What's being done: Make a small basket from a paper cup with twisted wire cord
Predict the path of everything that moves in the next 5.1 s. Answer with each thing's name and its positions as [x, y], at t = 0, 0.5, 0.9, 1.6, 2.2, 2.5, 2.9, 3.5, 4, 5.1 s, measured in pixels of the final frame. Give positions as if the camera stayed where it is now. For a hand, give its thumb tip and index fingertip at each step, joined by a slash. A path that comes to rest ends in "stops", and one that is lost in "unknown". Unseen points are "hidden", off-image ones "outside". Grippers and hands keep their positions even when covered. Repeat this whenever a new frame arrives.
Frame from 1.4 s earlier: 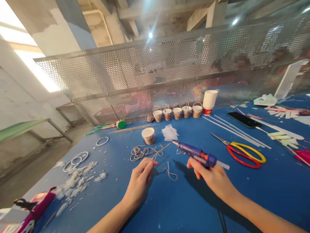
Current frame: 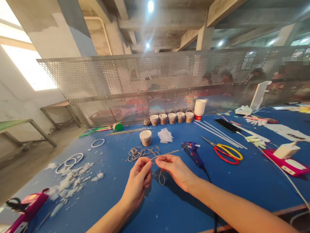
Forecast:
twine-wrapped wire: [155, 159] [154, 163] [156, 162] [156, 166] [154, 159] [158, 165] [156, 167] [157, 165] [154, 168] [154, 162]
left hand: [152, 161]/[151, 165] [154, 161]/[152, 165] [155, 164]/[153, 167] [152, 169]/[154, 174] [150, 161]/[147, 166] [155, 167]/[152, 170] [154, 172]/[155, 178] [155, 165]/[152, 169] [152, 168]/[153, 174] [150, 164]/[150, 168]
right hand: [155, 163]/[155, 163] [160, 163]/[160, 163] [159, 168]/[160, 167] [161, 165]/[160, 170] [157, 167]/[158, 167] [155, 163]/[158, 166] [159, 168]/[159, 170] [158, 163]/[156, 166] [158, 171]/[157, 176] [156, 172]/[156, 180]

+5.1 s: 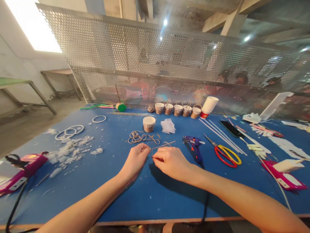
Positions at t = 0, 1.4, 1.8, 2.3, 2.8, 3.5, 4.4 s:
twine-wrapped wire: [155, 148] [156, 145] [160, 150] [161, 164] [163, 160] [166, 157] [172, 154]
left hand: [151, 150]/[150, 153] [153, 148]/[150, 151] [157, 151]/[154, 155] [160, 163]/[157, 167] [151, 154]/[158, 160] [166, 151]/[162, 153] [174, 157]/[167, 159]
right hand: [155, 159]/[154, 165] [157, 162]/[156, 169] [159, 160]/[157, 161] [165, 168]/[165, 168] [167, 163]/[167, 164] [165, 156]/[168, 160] [172, 148]/[171, 150]

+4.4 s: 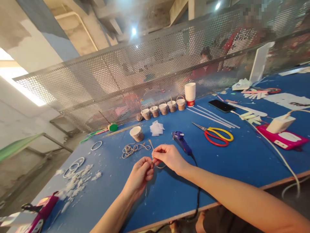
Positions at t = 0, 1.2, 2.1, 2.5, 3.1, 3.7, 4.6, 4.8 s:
blue hot glue gun: [182, 141] [182, 141] [182, 141] [182, 141] [182, 141] [182, 141] [162, 156] [163, 155]
twine-wrapped wire: [153, 159] [153, 159] [151, 160] [148, 156] [148, 156] [145, 152] stops
left hand: [156, 161]/[152, 165] [153, 161]/[150, 163] [151, 162]/[147, 166] [148, 159]/[146, 161] [146, 163]/[146, 159] [145, 158]/[144, 158] stops
right hand: [149, 154]/[153, 155] [154, 142]/[157, 150] [148, 154]/[153, 156] [150, 161]/[152, 157] [153, 161]/[153, 165] [181, 164]/[179, 163] [159, 160]/[164, 162] [159, 159]/[164, 162]

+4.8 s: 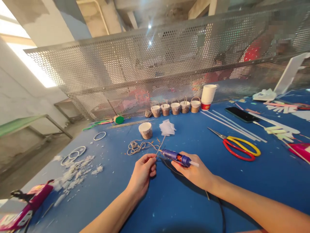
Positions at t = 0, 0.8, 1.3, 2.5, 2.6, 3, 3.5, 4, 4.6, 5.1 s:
blue hot glue gun: [177, 158] [175, 164] [176, 164] [177, 165] [178, 163] [177, 166] [180, 161] [177, 165] [181, 158] [184, 158]
right hand: [173, 162]/[178, 166] [173, 166]/[178, 170] [174, 167]/[178, 172] [174, 167]/[179, 172] [175, 166]/[179, 171] [174, 168]/[179, 174] [177, 163]/[182, 169] [175, 165]/[180, 170] [177, 161]/[182, 166] [177, 162]/[183, 167]

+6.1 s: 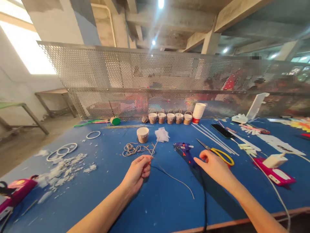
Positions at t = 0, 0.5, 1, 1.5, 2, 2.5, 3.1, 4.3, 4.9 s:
twine-wrapped wire: [153, 153] [156, 158] [161, 167] [158, 161] [163, 164] [160, 163] [163, 162] [161, 159] [164, 166]
left hand: [152, 159]/[151, 159] [155, 163]/[154, 164] [158, 172]/[162, 172] [156, 164]/[157, 165] [158, 169]/[161, 171] [155, 168]/[159, 168] [157, 164]/[158, 167] [155, 163]/[157, 164] [158, 170]/[160, 170]
right hand: [191, 157]/[197, 161] [160, 165]/[158, 169] [164, 159]/[162, 162] [165, 163]/[163, 166] [167, 161]/[167, 164] [166, 160]/[164, 163] [171, 169]/[172, 174] [168, 169]/[169, 175] [168, 160]/[169, 165]

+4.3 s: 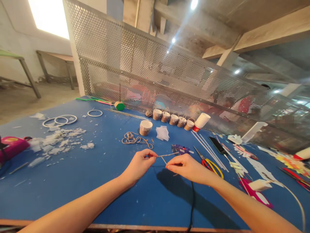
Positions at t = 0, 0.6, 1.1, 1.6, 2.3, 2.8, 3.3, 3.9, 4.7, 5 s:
twine-wrapped wire: [162, 156] [163, 163] [163, 160] [164, 163] [164, 162] [164, 158] [164, 163] [163, 157] [164, 156] [161, 152]
left hand: [156, 158]/[157, 159] [158, 165]/[159, 165] [158, 160]/[158, 163] [160, 165]/[160, 168] [158, 163]/[160, 167] [160, 159]/[158, 164] [158, 164]/[160, 169] [160, 160]/[157, 162] [165, 158]/[161, 163] [164, 154]/[160, 154]
right hand: [168, 167]/[166, 172] [168, 158]/[167, 163] [166, 168]/[165, 174] [169, 163]/[168, 167] [169, 159]/[169, 166] [168, 163]/[167, 168] [170, 159]/[169, 165] [166, 163]/[164, 167] [166, 162]/[161, 166] [167, 166]/[162, 171]

